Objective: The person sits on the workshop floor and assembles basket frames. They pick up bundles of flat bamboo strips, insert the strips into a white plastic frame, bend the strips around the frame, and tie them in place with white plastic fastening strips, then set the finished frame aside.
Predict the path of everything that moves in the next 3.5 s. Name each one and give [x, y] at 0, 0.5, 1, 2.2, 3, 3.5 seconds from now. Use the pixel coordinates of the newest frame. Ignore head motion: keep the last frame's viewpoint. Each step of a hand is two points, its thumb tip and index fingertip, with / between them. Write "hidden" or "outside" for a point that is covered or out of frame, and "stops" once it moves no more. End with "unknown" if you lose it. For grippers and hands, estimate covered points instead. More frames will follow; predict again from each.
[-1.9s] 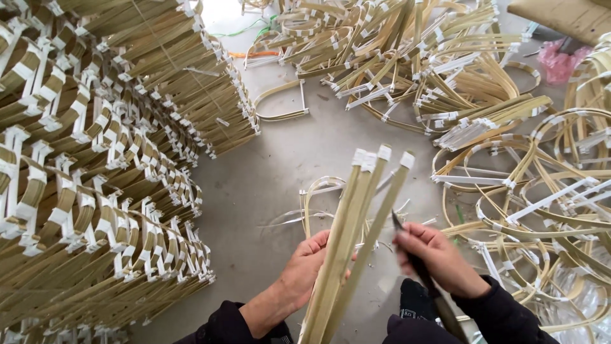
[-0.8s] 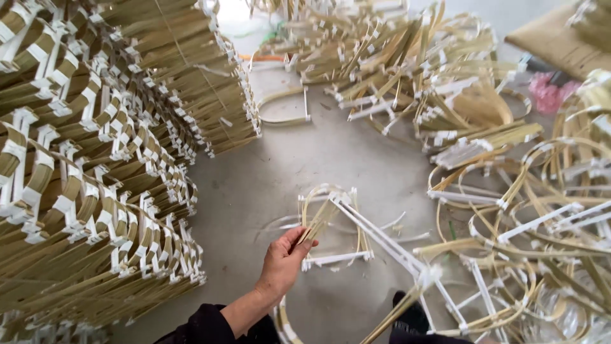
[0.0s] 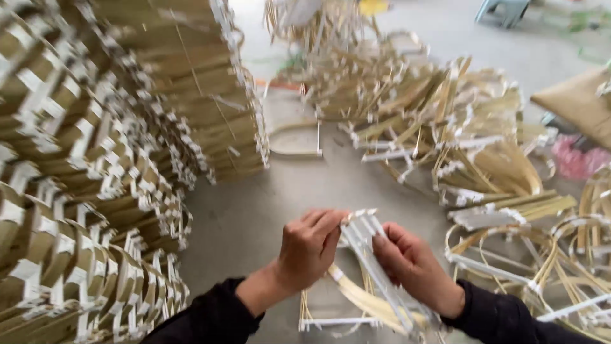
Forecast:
bundle of U-shaped bamboo frames: [368, 272] [301, 242] [258, 269] [348, 281] [352, 286] [352, 286]
bundle of U-shaped bamboo frames: [511, 210] [511, 210] [511, 210] [511, 210] [472, 212] [434, 218]
left hand: [338, 228]/[347, 219] [256, 196]/[257, 189] [238, 214]/[244, 217] [329, 337]/[345, 332] [318, 300]/[317, 275] [326, 302]/[318, 270]
right hand: [379, 244]/[371, 251] [388, 238]/[388, 220] [329, 254]/[322, 247] [438, 264]/[423, 250] [516, 209]/[511, 213] [466, 208]/[467, 212]

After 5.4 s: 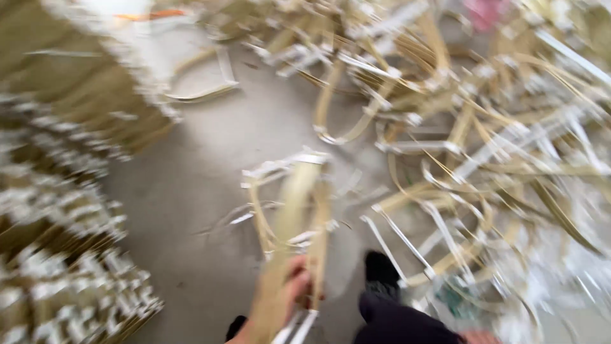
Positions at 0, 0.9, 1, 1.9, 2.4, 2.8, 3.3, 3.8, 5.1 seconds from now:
dark-handled knife: hidden outside outside [324, 287] [337, 245] [346, 234] [361, 236] [408, 244] [365, 274]
bundle of U-shaped bamboo frames: [298, 239] [286, 247] [285, 249] [249, 248] [250, 248] [255, 247] [271, 240] [275, 243] [297, 254]
left hand: [308, 275]/[317, 265] [299, 276]/[306, 266] [299, 275]/[308, 265] [281, 277]/[294, 255] [280, 279]/[298, 258] [285, 278]/[301, 258] [287, 274]/[299, 257] [288, 277]/[298, 261] [281, 280]/[294, 261]
right hand: outside/[457, 331] outside outside [309, 278]/[289, 240] [330, 243]/[316, 214] [330, 236]/[336, 208] [350, 234]/[352, 187] [397, 184]/[397, 161] [329, 237]/[313, 219]

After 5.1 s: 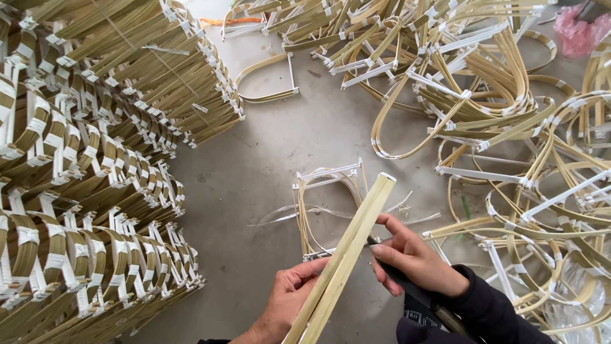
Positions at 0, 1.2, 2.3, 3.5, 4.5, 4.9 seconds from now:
dark-handled knife: [412, 289] hidden [399, 260] [390, 246] [401, 284] [406, 290]
bundle of U-shaped bamboo frames: [342, 258] [360, 261] [360, 267] [308, 245] [363, 270] [369, 273]
left hand: [326, 279]/[339, 264] [327, 283]/[338, 268] [327, 275]/[339, 272] [332, 284]/[347, 278] [335, 289]/[342, 275] [333, 289]/[341, 275]
right hand: [379, 246]/[363, 226] [376, 239]/[372, 217] [373, 237]/[365, 235] [378, 247]/[385, 223] [375, 252]/[366, 243] [377, 248]/[369, 236]

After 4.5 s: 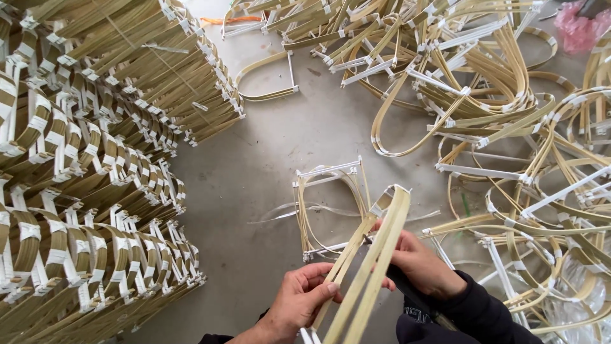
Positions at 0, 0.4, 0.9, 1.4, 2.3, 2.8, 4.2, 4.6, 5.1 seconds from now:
dark-handled knife: [401, 279] [406, 285] [393, 263] [399, 273] [462, 246] [393, 238] hidden hidden hidden
bundle of U-shaped bamboo frames: [363, 266] [369, 268] [377, 268] [360, 266] [308, 244] [304, 247] [327, 213] stops
bundle of U-shaped bamboo frames: [413, 114] [413, 114] [413, 114] [413, 114] [413, 114] [413, 114] [413, 114] [417, 118] [377, 104]
left hand: [335, 284]/[342, 271] [333, 283]/[341, 270] [332, 283]/[341, 269] [328, 284]/[336, 273] [326, 282]/[336, 276] [334, 290]/[348, 286] [317, 230]/[296, 210] [309, 231]/[297, 201] [306, 175]/[283, 150]
right hand: [376, 247]/[366, 239] [377, 244]/[369, 232] [381, 239]/[374, 231] [381, 240]/[373, 238] [471, 211]/[477, 196] [389, 232]/[386, 215] unknown

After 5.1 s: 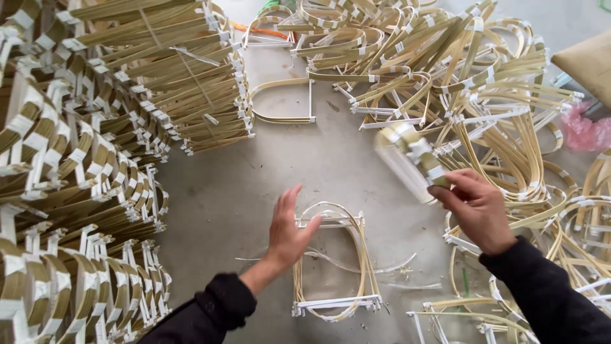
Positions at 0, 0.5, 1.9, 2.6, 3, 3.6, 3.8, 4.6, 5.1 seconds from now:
bundle of U-shaped bamboo frames: [412, 162] [376, 210] [321, 249] [333, 258] [333, 258] hidden hidden hidden hidden
bundle of U-shaped bamboo frames: [504, 156] [504, 156] [504, 156] [503, 156] [494, 126] [316, 253] [325, 232] [325, 254] [332, 264]
left hand: [319, 219]/[298, 186] [321, 203]/[327, 193] [284, 278]/[287, 264] [282, 247]/[271, 229] [309, 216]/[300, 197] [324, 209]/[331, 202] [281, 194]/[284, 196] [274, 206]/[277, 203] [268, 286]/[278, 275]
right hand: [434, 195]/[433, 183] [423, 254]/[407, 223] [384, 245]/[366, 225] [480, 165]/[481, 163] [554, 153]/[527, 149] [338, 206]/[328, 189] [366, 171]/[354, 178] [380, 223]/[363, 216] [382, 287]/[367, 272]

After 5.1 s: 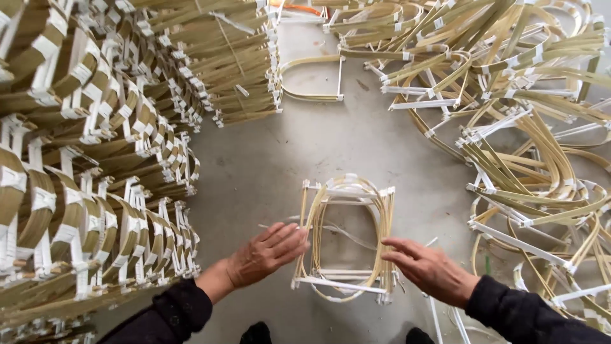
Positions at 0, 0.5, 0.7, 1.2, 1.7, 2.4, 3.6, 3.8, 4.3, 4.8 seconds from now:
bundle of U-shaped bamboo frames: hidden hidden hidden [541, 137] [492, 150] [492, 143] [387, 217] [369, 240] [359, 236] [359, 236]
left hand: [289, 254]/[301, 244] [330, 225]/[309, 222] [328, 227]/[311, 220] [298, 206]/[281, 201] [478, 152]/[467, 131] [491, 148]/[495, 144] [349, 212]/[362, 206] [334, 225]/[340, 220] [323, 206]/[307, 205] [311, 216]/[321, 226]
right hand: [401, 267]/[389, 251] [384, 231]/[386, 216] [396, 219]/[400, 201] [523, 165]/[522, 160] [502, 158]/[492, 154] [509, 169]/[496, 167] [597, 188]/[603, 175] [490, 208]/[489, 191] [404, 216]/[392, 213] [402, 221]/[385, 225]

